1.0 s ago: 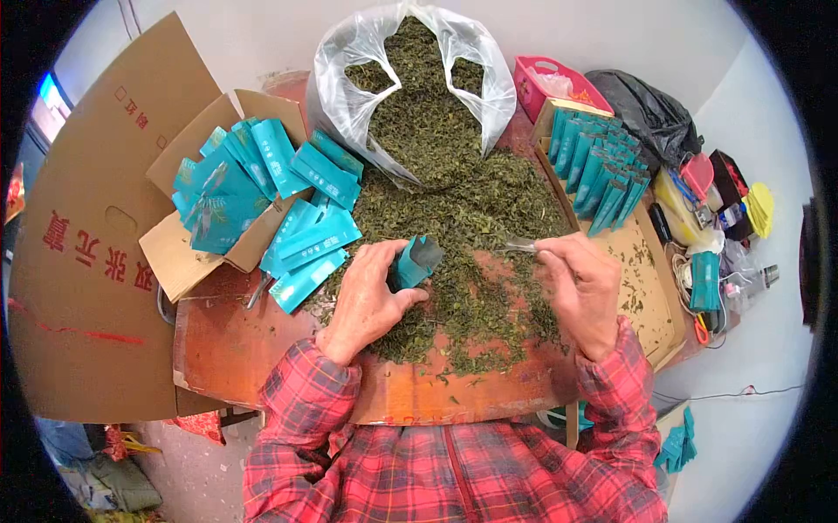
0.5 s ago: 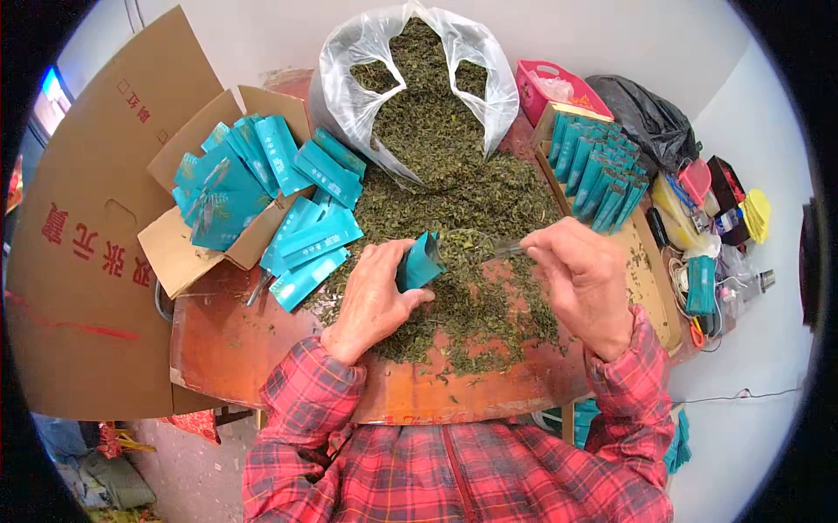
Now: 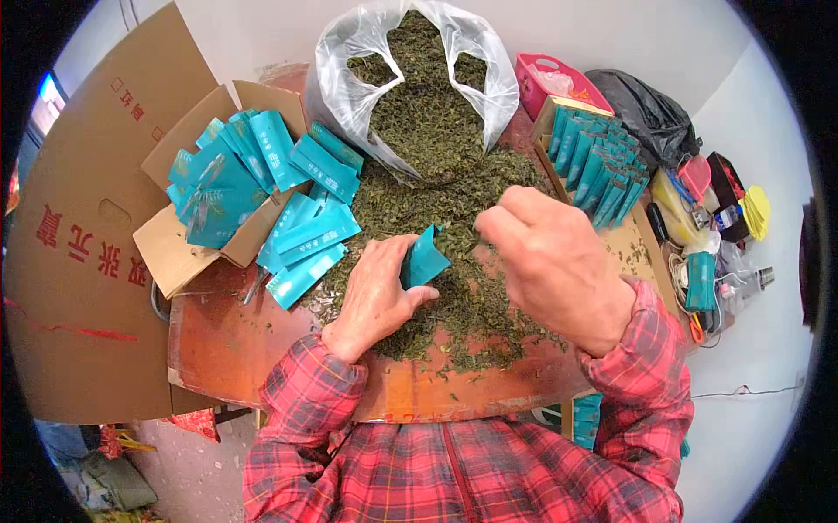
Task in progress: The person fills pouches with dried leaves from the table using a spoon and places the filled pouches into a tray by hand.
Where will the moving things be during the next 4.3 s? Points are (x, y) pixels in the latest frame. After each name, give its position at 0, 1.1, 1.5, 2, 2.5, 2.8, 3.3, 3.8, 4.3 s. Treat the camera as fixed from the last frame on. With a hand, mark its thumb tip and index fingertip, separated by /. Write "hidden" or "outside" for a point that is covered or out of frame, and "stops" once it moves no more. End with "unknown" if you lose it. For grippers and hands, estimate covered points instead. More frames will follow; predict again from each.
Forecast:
metal spoon: (473, 241) (480, 283) (469, 240) (473, 233) (491, 228) (504, 225) (488, 234) (468, 233) (450, 234)
teal pouch: (422, 260) (408, 249) (409, 252) (410, 253) stops
left hand: (430, 294)/(415, 238) (421, 287)/(398, 236) (419, 290)/(394, 233) (418, 290)/(396, 236) (420, 290)/(401, 237) stops
right hand: (507, 246)/(495, 234) (503, 272)/(506, 273) (481, 239)/(485, 239) (487, 237)/(489, 232) (513, 234)/(512, 226) (538, 230)/(533, 224) (521, 239)/(515, 227) (494, 243)/(499, 238) (485, 260)/(475, 242)

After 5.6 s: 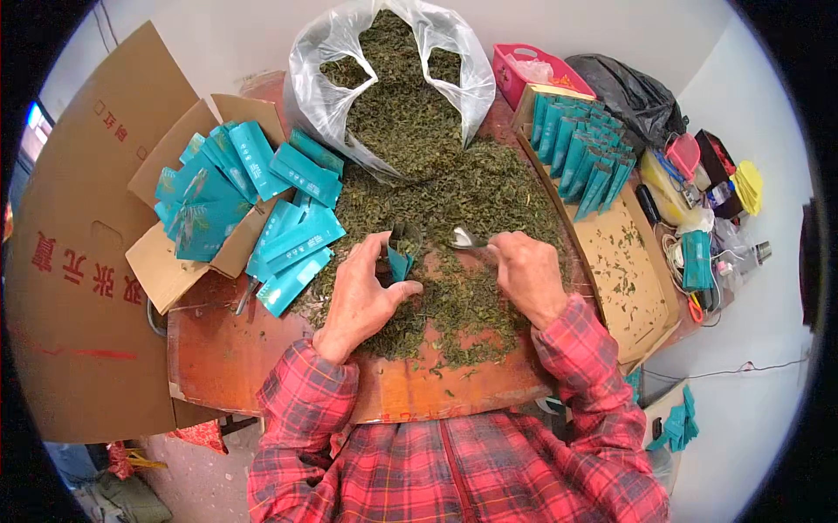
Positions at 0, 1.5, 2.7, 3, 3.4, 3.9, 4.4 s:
teal pouch: (397, 264) (542, 257) (633, 185) (630, 185) (629, 185) (632, 176) (628, 172)
left hand: (414, 285)/(393, 237) (440, 322)/(433, 251) (424, 296)/(400, 244) (422, 297)/(401, 245) (415, 299)/(401, 246) (414, 297)/(398, 245) (416, 295)/(394, 242)
right hand: (493, 249)/(498, 248) (528, 279)/(549, 234) (628, 188)/(638, 186) (625, 186)/(634, 180) (623, 185)/(632, 181) (629, 177)/(632, 171) (623, 182)/(623, 164)

